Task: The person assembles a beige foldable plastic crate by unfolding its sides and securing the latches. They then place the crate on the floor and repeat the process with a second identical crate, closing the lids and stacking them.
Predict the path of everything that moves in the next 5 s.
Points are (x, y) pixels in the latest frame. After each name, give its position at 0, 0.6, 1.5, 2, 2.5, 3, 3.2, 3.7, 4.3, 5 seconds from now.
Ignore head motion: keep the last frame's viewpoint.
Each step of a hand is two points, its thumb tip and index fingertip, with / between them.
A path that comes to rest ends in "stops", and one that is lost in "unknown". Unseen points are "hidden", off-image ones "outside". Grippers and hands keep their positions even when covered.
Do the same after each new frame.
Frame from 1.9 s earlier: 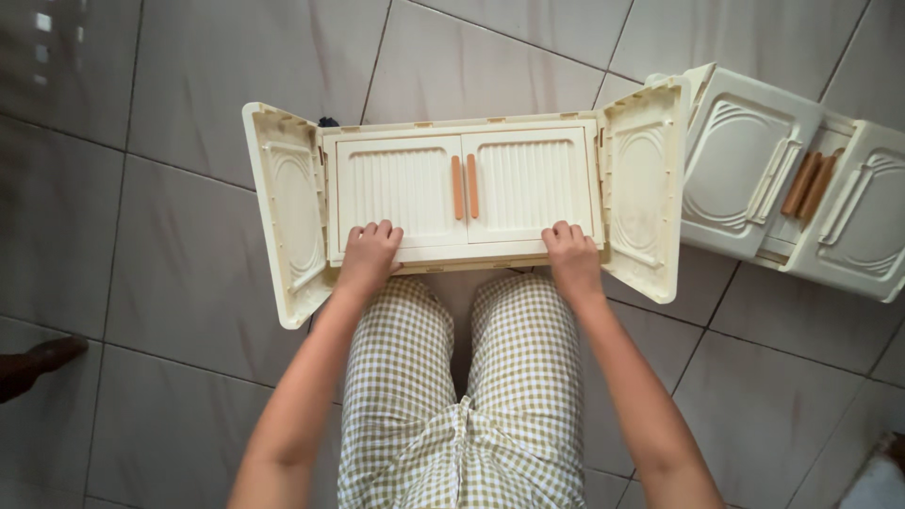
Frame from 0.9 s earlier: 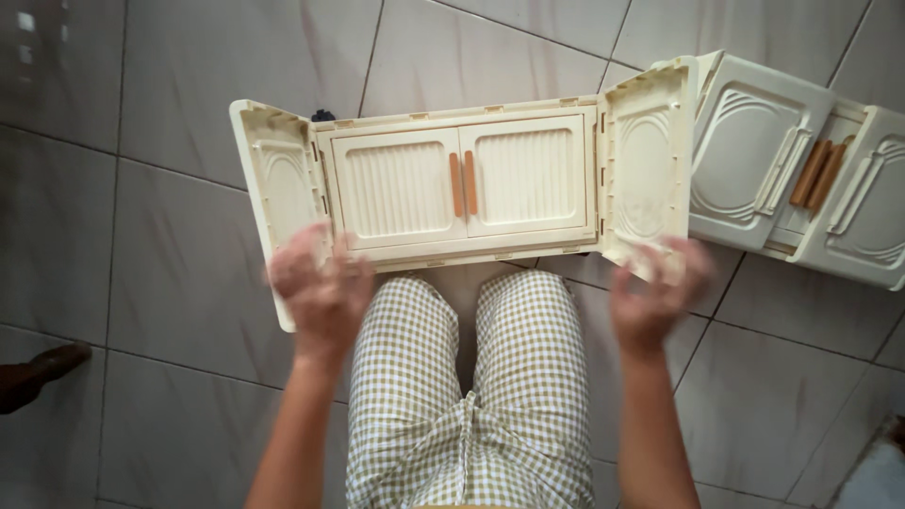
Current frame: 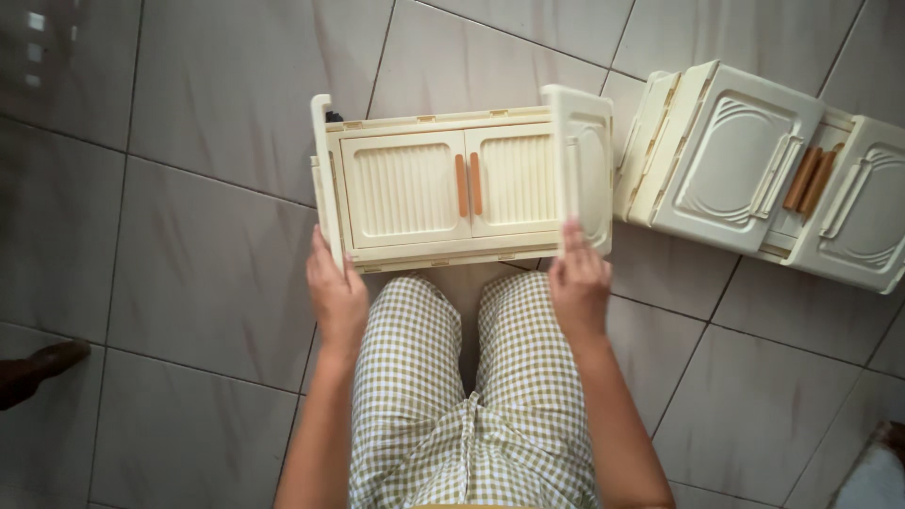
beige foldable crate with black wheels: (467, 187) (457, 184) (456, 184) (459, 179) (461, 179) (464, 134) (459, 99) outside outside outside
left hand: (346, 255)/(316, 225) (358, 255)/(326, 226) (414, 266)/(384, 234) (406, 267)/(369, 233) (405, 269)/(366, 226) (422, 222)/(380, 162) (410, 178)/(374, 112) (391, 62)/outside (383, 26)/outside (421, 12)/outside
right hand: (560, 256)/(570, 217) (485, 246)/(484, 214) (405, 256)/(403, 252) (440, 247)/(446, 218) (523, 239)/(525, 221) (558, 218)/(568, 178) (548, 190)/(560, 149) (535, 112)/(551, 63) (551, 77)/(560, 26) (602, 89)/(623, 55)

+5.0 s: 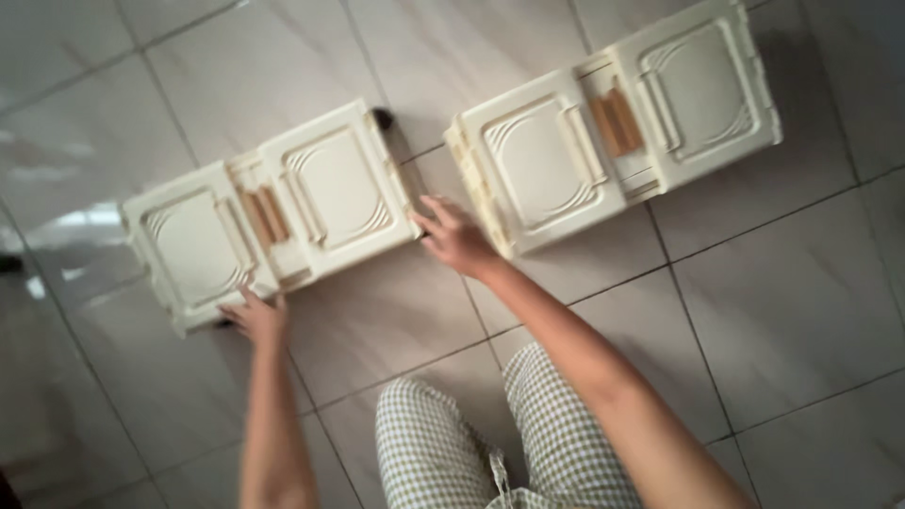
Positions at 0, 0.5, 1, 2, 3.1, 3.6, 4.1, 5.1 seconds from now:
beige foldable crate with black wheels: (269, 215) (340, 252) stops
beige foldable crate with orange handles: (615, 123) (599, 130) (602, 138) (536, 252) (217, 250) (169, 290) stops
beige foldable crate with orange handles: (515, 203) (515, 203) (515, 203) (515, 203) (515, 203) (515, 203) (515, 203) (556, 289)
left hand: (285, 292)/(233, 279) (500, 252)/(475, 233) (501, 238)/(485, 225) (392, 358)/(375, 333) (75, 374)/(75, 360) (351, 336)/(352, 327) (468, 248)/(446, 235) (432, 366)/(420, 346)
right hand: (426, 242)/(415, 215) (743, 120)/(782, 106) (730, 132)/(759, 134) (689, 298)/(698, 287) (354, 265)/(368, 254) (441, 262)/(449, 244) (634, 185)/(667, 166) (660, 318)/(706, 306)

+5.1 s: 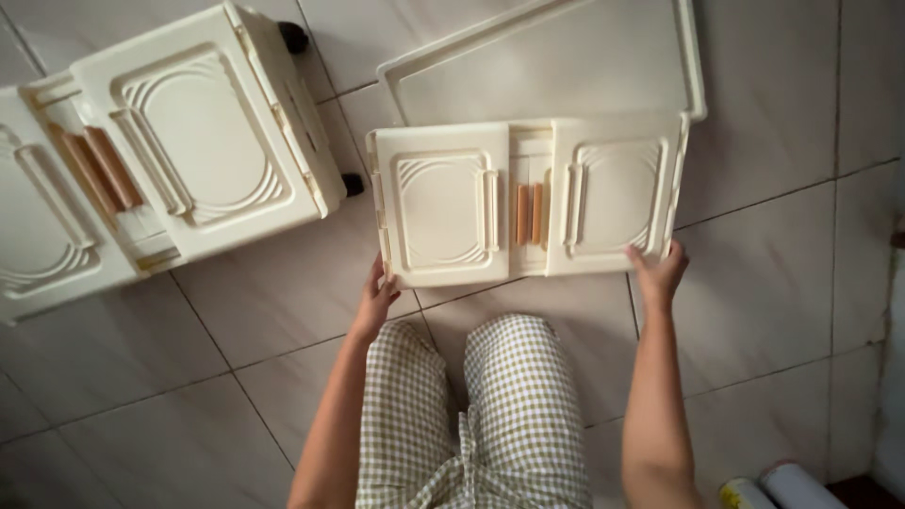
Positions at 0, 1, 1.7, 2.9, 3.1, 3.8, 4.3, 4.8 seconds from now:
beige foldable crate with orange handles: (529, 205) (551, 213) (551, 216) (524, 248) (511, 265) (499, 282) (520, 263) (534, 255)
flat beige plastic lid: (552, 73) (512, 82) (562, 117) stops
left hand: (394, 275)/(382, 253) (398, 201)/(418, 205) (429, 186)/(403, 165) (408, 303)/(391, 274) (407, 341)/(386, 299) (348, 344)/(326, 310) (351, 341)/(339, 309) (389, 333)/(381, 302)
right hand: (627, 245)/(673, 237) (632, 272)/(663, 256) (640, 281)/(669, 259) (486, 307)/(502, 287) (435, 353)/(444, 321) (397, 364)/(402, 333) (538, 296)/(565, 268) (546, 296)/(567, 262)

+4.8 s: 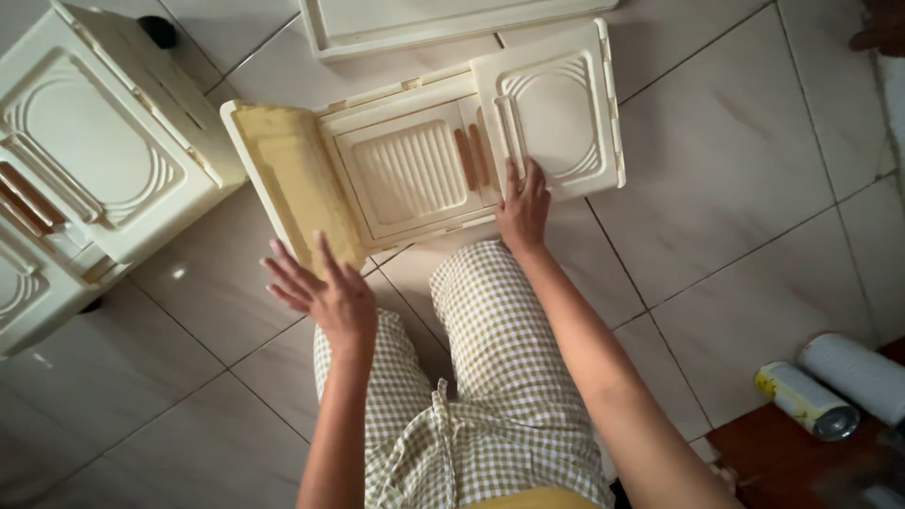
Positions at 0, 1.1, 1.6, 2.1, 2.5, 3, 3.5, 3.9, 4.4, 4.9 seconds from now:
beige foldable crate with orange handles: (467, 153) (487, 134) (484, 134) (485, 137) (484, 143) (485, 154) (481, 161) (473, 172) (449, 206) (433, 229)
left hand: (337, 263)/(312, 229) (414, 267)/(408, 233) (325, 253)/(310, 220) (332, 246)/(309, 219) (425, 278)/(422, 245) (419, 254)/(413, 229) (428, 279)/(427, 252) (405, 340)/(397, 319) (359, 340)/(335, 320) (362, 345)/(342, 330)
right hand: (501, 201)/(510, 158) (720, 161)/(730, 134) (717, 157)/(722, 122) (694, 168)/(725, 130) (510, 143)/(507, 121) (440, 130)/(432, 98) (441, 137)/(425, 100) (442, 172)/(430, 140) (443, 257)/(428, 224) (385, 331)/(373, 310)

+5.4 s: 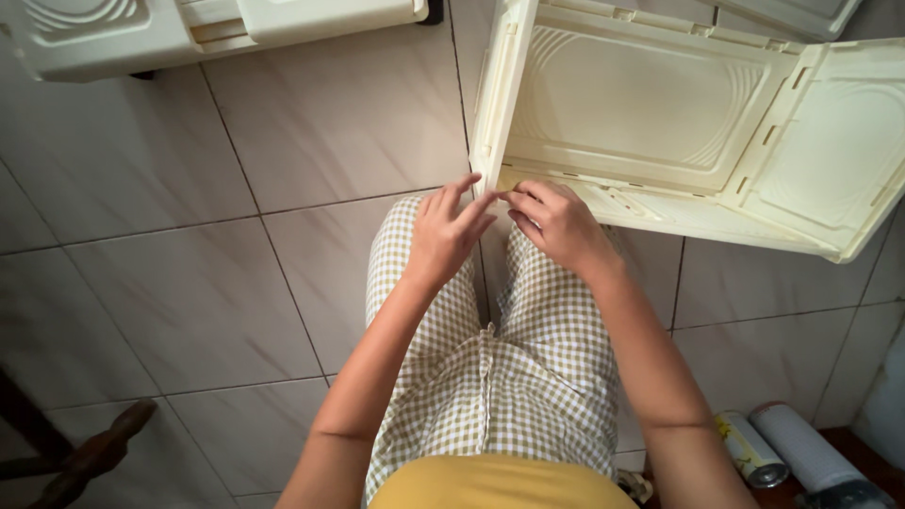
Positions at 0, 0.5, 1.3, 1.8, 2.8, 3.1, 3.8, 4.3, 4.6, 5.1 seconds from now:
beige foldable crate with orange handles: (643, 124) (645, 126) (650, 126) (648, 125) (650, 124) (647, 122) (687, 98) (682, 75) (709, 65) (738, 50)
left hand: (491, 218)/(493, 190) (490, 217)/(498, 197) (490, 210)/(489, 202) (489, 211)/(488, 204) (482, 209)/(495, 197) (483, 205)/(492, 195) (544, 222)/(554, 192) (729, 213)/(758, 177) (779, 212)/(803, 188) (794, 189)/(809, 175)
right hand: (513, 216)/(509, 197) (513, 221)/(507, 201) (494, 219)/(508, 207) (491, 215)/(509, 215) (501, 211)/(507, 198) (503, 211)/(508, 198) (632, 205)/(653, 183) (841, 240)/(870, 221) (813, 215)/(837, 199) (821, 193)/(840, 186)

